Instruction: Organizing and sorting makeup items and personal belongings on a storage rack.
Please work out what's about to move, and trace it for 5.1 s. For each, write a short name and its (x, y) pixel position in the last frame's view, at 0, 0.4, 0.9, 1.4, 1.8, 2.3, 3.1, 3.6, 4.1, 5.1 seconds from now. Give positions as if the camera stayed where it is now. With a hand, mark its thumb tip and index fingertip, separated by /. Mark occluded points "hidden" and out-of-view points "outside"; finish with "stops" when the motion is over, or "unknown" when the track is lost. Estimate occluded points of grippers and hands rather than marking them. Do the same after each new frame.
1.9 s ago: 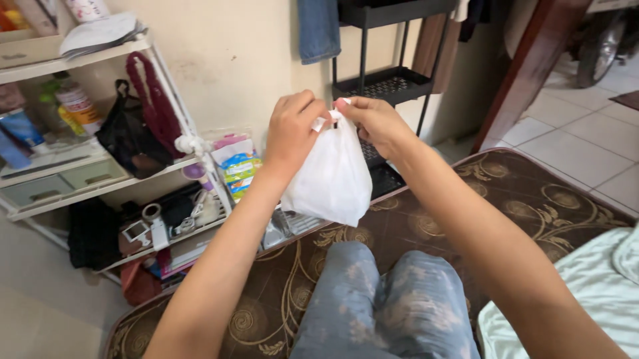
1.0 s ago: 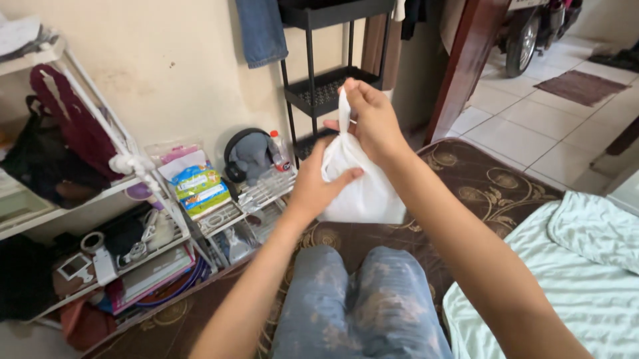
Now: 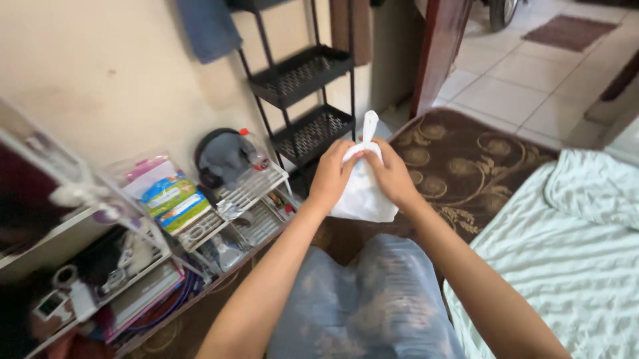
white plastic bag: (362, 189) (392, 164) (415, 151) (415, 161) (413, 155) (413, 155) hidden hidden hidden hidden
left hand: (361, 154)/(358, 148) (389, 147)/(383, 138) (401, 138)/(403, 134) (387, 150)/(384, 153) (312, 141)/(311, 145) (137, 162)/(148, 164) outside outside outside outside
right hand: (368, 151)/(363, 140) (399, 137)/(393, 145) (434, 149)/(427, 154) (427, 159)/(446, 151) (344, 133)/(342, 135) (171, 158)/(173, 168) outside outside outside outside

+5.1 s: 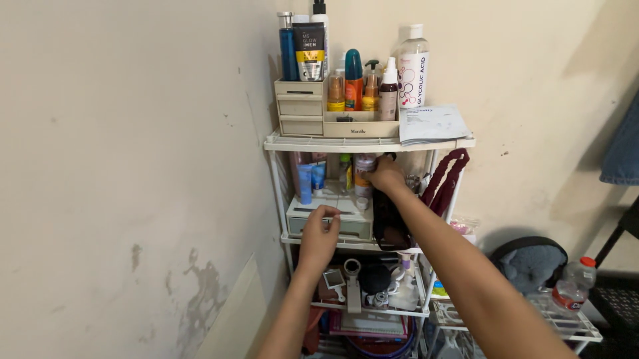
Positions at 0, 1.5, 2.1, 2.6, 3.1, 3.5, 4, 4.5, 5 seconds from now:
small bottle with green cap and yellow label: (346, 175) (344, 172) (290, 195) (297, 185) (294, 182) (297, 190) (293, 196) (324, 221) (318, 231)
pink bottle with black cap: hidden hidden (359, 181) (327, 173) (321, 176) (324, 175) (321, 177) (321, 193) (308, 204)
left hand: (338, 216)/(336, 213) (344, 177)/(336, 167) (294, 198)/(283, 184) (299, 188)/(290, 174) (295, 187)/(283, 177) (301, 193)/(288, 184) (299, 198)/(288, 192) (338, 229)/(328, 210) (332, 235)/(320, 222)
right hand: (359, 175)/(375, 168) (378, 158)/(382, 151) (368, 185)/(371, 167) (330, 163)/(338, 152) (315, 162)/(327, 154) (321, 172)/(329, 159) (320, 178)/(329, 164) (327, 200)/(324, 181) (354, 171)/(366, 150)

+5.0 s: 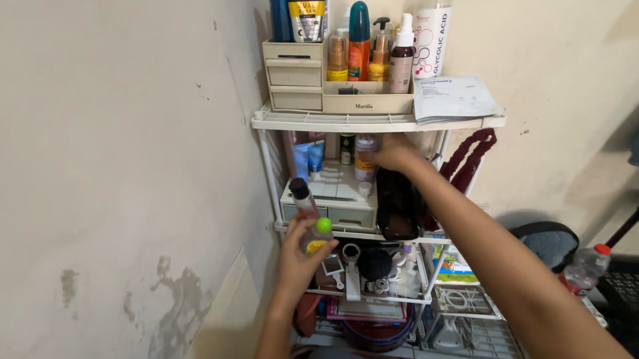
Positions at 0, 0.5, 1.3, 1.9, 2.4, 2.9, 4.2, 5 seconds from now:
small bottle with green cap and yellow label: (318, 239) (324, 239) (346, 230) (346, 148) stops
pink bottle with black cap: (306, 202) (313, 200) (340, 194) (389, 170) (388, 169) (313, 192) (286, 200) (295, 173)
Herocyn powder bottle: (365, 157) (366, 155) (367, 141) stops
blue tube with white cap: (316, 157) (316, 157) (316, 157) (316, 157) (316, 157) (316, 157) (363, 154) (362, 155)
left hand: (335, 242)/(320, 224) (342, 241)/(326, 224) (361, 238)/(350, 219) (360, 145)/(350, 138) (357, 155)/(337, 141) (325, 213)/(316, 198) (298, 218)/(301, 218) (302, 192)/(292, 182)
right hand: (359, 157)/(373, 132) (361, 145)/(365, 127) (343, 184)/(341, 173) (412, 144)/(400, 150) (398, 149)/(394, 155) (320, 164)/(316, 175) (370, 145)/(371, 138) (306, 176)/(319, 152)

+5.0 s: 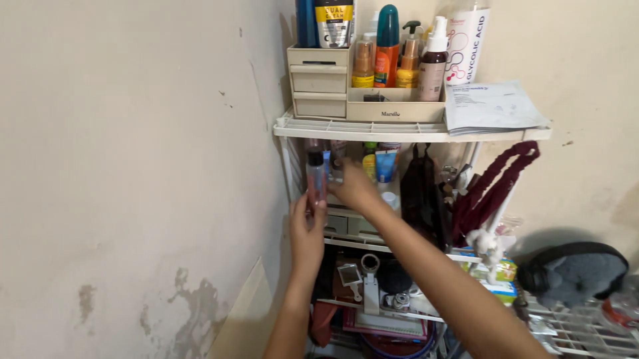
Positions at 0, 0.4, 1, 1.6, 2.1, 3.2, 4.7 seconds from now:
pink bottle with black cap: (316, 183) (306, 178) (329, 165) (331, 167) (336, 165) stops
periwinkle blue tube: (326, 164) (336, 164) (355, 175) (352, 177) (321, 169) (319, 175) (319, 175)
left hand: (322, 203)/(312, 192) (321, 191)/(308, 180) (335, 173)/(323, 162) (331, 187)/(324, 176) (321, 189)/(311, 176) (325, 236)/(316, 218) outside/(391, 349)
right hand: (326, 185)/(340, 160) (329, 180)/(343, 164) (345, 187)/(359, 183) (345, 187)/(358, 177) (318, 181)/(329, 167) (368, 222)/(365, 202) outside

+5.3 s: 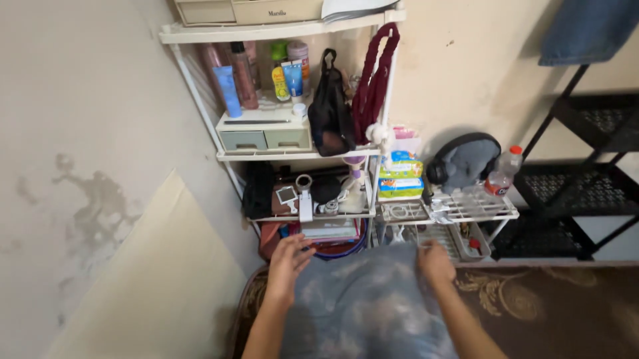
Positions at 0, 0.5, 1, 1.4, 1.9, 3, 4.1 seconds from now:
maroon fabric headband: (373, 82) (373, 82) (379, 74) (404, 111) (398, 95) (396, 96) (405, 87)
left hand: (293, 243)/(302, 237) (367, 85)/(357, 69) (380, 88)/(373, 77) (412, 119)/(397, 94) (399, 112)/(383, 88) (384, 19)/(394, 24) (399, 20)/(401, 34)
right hand: (419, 247)/(428, 243) (410, 109)/(422, 90) (374, 99)/(379, 91) (410, 104)/(406, 100) (417, 13)/outside (395, 14)/(403, 10) outside

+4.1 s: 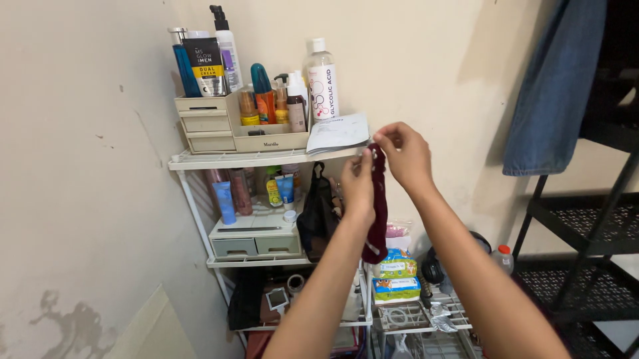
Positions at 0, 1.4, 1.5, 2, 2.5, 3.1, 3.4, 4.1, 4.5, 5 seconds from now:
maroon fabric headband: (376, 204) (220, 307) (219, 308) (221, 315) (171, 218) (203, 205) (196, 207) (204, 231) stops
left hand: (366, 151)/(370, 160) (228, 329)/(224, 323) (226, 333)/(215, 327) (229, 355)/(215, 344) (170, 225)/(155, 212) (206, 198)/(192, 189) (200, 206)/(178, 193) (324, 162)/(325, 151) (314, 167)/(303, 151) (334, 292)/(327, 278)
right hand: (378, 137)/(382, 138) (209, 262)/(210, 257) (207, 263)/(208, 259) (204, 264)/(206, 261) (151, 190)/(151, 183) (181, 172)/(182, 167) (175, 180)/(175, 168) (352, 158)/(346, 147) (363, 171)/(378, 145) (359, 259)/(385, 235)

